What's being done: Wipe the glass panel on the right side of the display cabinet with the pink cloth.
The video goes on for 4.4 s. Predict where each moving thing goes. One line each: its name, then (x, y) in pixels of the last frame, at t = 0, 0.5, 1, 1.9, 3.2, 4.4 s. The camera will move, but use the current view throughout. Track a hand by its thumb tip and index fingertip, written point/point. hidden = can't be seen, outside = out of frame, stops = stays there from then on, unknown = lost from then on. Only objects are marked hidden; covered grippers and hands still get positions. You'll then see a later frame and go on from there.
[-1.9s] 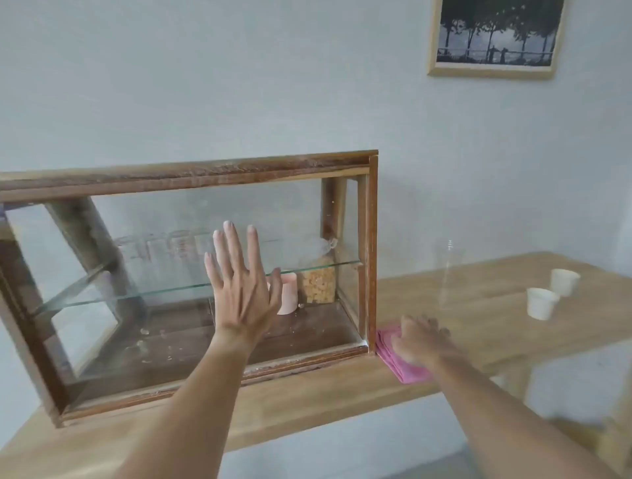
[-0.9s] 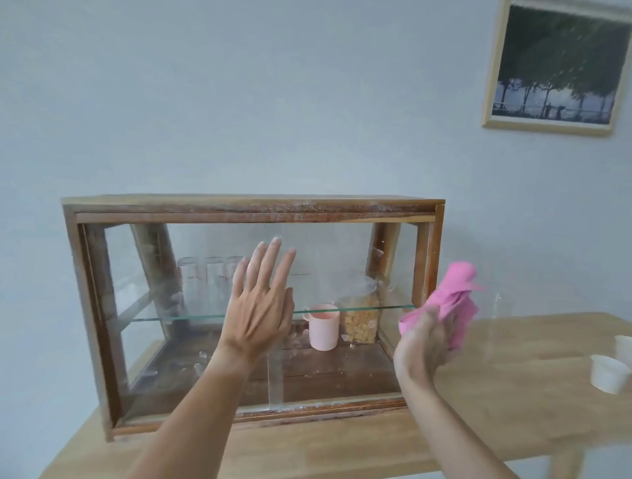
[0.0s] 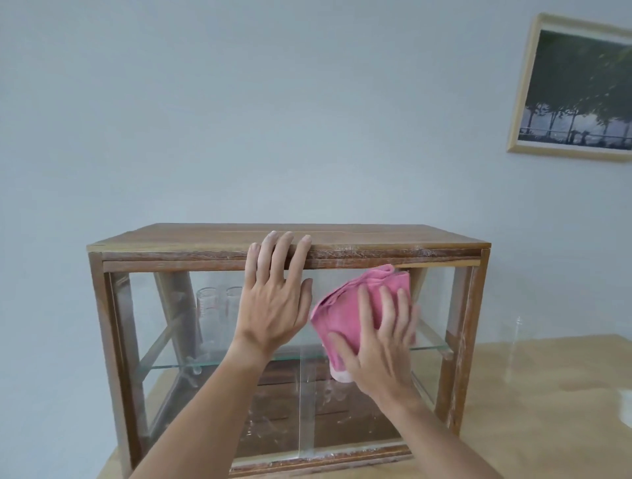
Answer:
pink cloth: (361, 316) (353, 361) (364, 315) (342, 370) (368, 335) (423, 360)
left hand: (300, 278)/(298, 237) (307, 279)/(299, 239) (308, 277)/(299, 237) stops
right hand: (336, 326)/(369, 284) (326, 378)/(339, 336) (327, 323)/(341, 287) (325, 395)/(319, 357) (343, 353)/(345, 311) (401, 358)/(429, 331)

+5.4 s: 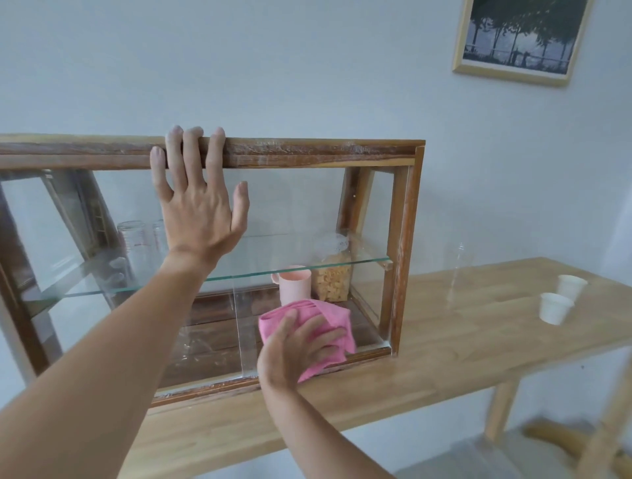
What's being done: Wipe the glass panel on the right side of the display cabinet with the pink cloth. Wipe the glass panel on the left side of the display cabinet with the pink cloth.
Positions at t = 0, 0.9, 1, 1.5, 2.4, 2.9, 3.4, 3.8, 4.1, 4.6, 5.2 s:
pink cloth: (307, 334) (310, 257) (313, 230) (301, 314) (357, 281) (292, 333) (265, 294) (345, 242) (272, 248) (351, 206) (298, 219)
left hand: (237, 181)/(210, 131) (235, 180)/(207, 129) (236, 178)/(208, 129) (236, 180)/(210, 132) (236, 178)/(208, 129) (235, 180)/(209, 130) (236, 178)/(209, 128) (236, 180)/(210, 131) (229, 181)/(212, 133) (85, 149)/(57, 101) (42, 176)/(4, 118)
right hand: (298, 309)/(328, 317) (277, 271)/(297, 233) (280, 248)/(295, 208) (291, 339)/(278, 301) (331, 280)/(368, 259) (282, 349)/(282, 312) (242, 321)/(242, 280) (312, 254)/(340, 215) (239, 274)/(251, 226) (318, 214)/(352, 183) (266, 233)/(296, 191)

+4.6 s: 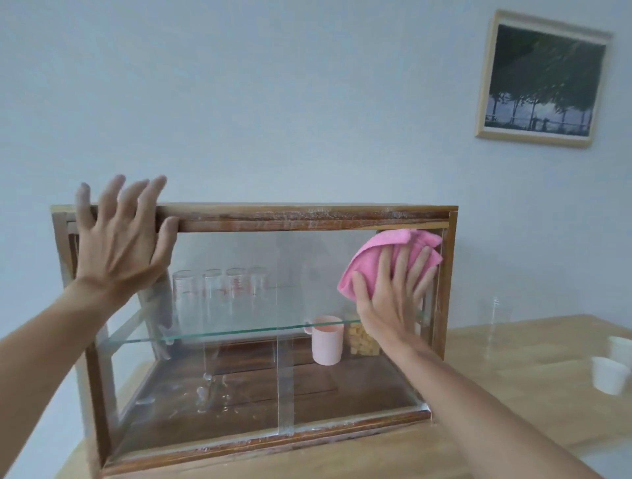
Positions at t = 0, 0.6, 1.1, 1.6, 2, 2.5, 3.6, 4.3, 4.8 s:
pink cloth: (389, 265) (340, 277) (283, 275) (297, 281) (196, 284) (156, 351) (203, 321) (175, 340) (188, 344)
left hand: (171, 217)/(154, 180) (135, 239)/(114, 194) (127, 247)/(111, 202) (121, 247)/(109, 202) (111, 248)/(107, 203) (83, 243)/(101, 201) (113, 250)/(101, 203) (105, 244)/(101, 201) (99, 243)/(103, 202)
right hand: (358, 272)/(389, 243) (311, 289)/(339, 251) (255, 288)/(284, 244) (268, 295)/(297, 256) (171, 311)/(168, 261) (164, 376)/(116, 347) (207, 339)/(164, 310) (170, 370)/(134, 332) (188, 365)/(148, 332)

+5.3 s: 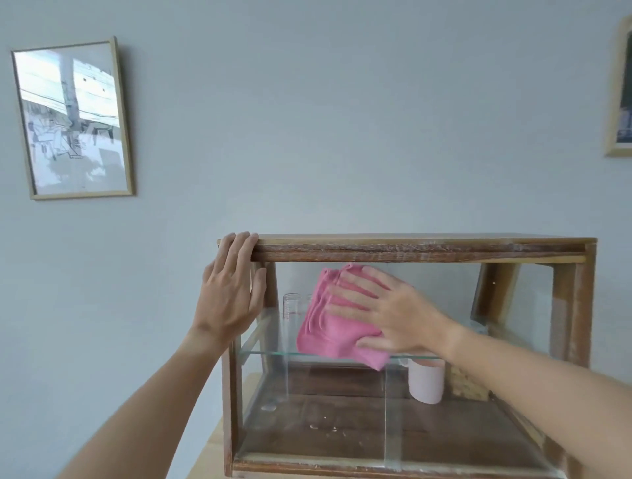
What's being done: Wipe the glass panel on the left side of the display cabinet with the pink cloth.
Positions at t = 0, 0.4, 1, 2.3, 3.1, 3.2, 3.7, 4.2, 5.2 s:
pink cloth: (348, 315) (362, 327) (344, 359) (297, 381) (294, 306) (285, 337) (336, 337) (342, 334) (306, 431)
left hand: (258, 270)/(253, 238) (257, 270)/(254, 238) (267, 276)/(247, 236) (263, 274)/(248, 235) (238, 260)/(250, 238) (239, 259)/(252, 238) (243, 308)/(225, 270) (294, 464)/(215, 433) (299, 473)/(217, 439)
right hand: (356, 336)/(330, 297) (368, 353)/(352, 297) (335, 394)/(332, 337) (282, 408)/(264, 367) (268, 330)/(255, 289) (272, 368)/(249, 332) (326, 362)/(305, 327) (324, 360)/(313, 316) (321, 456)/(279, 436)

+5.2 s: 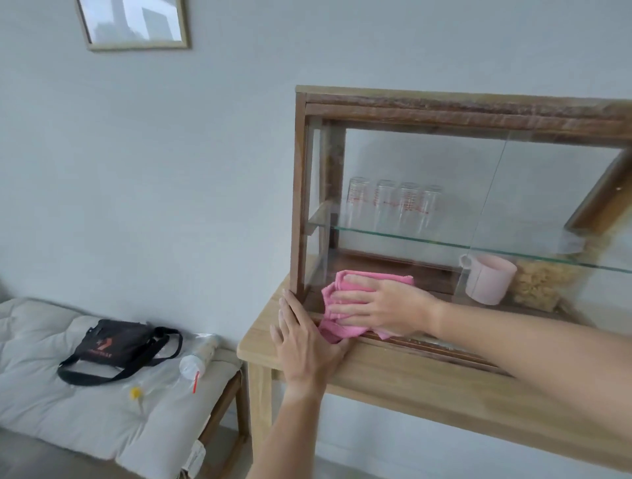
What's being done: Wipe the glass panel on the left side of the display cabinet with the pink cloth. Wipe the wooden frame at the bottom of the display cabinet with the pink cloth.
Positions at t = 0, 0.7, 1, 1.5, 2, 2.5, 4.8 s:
pink cloth: (363, 304) (380, 308) (460, 309) (460, 321) (538, 216) (546, 319) hidden
left hand: (358, 333)/(284, 295) (356, 332)/(283, 292) (353, 334)/(283, 293) (361, 341)/(294, 308) (414, 353)/(336, 322) (412, 343)/(338, 315) unknown
right hand: (376, 326)/(338, 303) (386, 330)/(352, 308) (461, 332)/(428, 303) (463, 356)/(432, 314) (490, 246)/(529, 187) (520, 347)/(522, 295) unknown

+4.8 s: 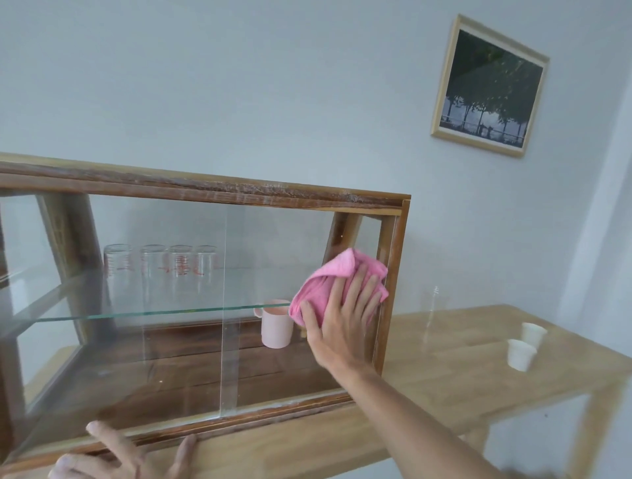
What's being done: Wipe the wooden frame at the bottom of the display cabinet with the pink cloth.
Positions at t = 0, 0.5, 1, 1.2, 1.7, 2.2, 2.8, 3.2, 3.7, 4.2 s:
pink cloth: hidden hidden (320, 367) (327, 312) (245, 382) (191, 298) (211, 327) (106, 273) (92, 392) (74, 375)

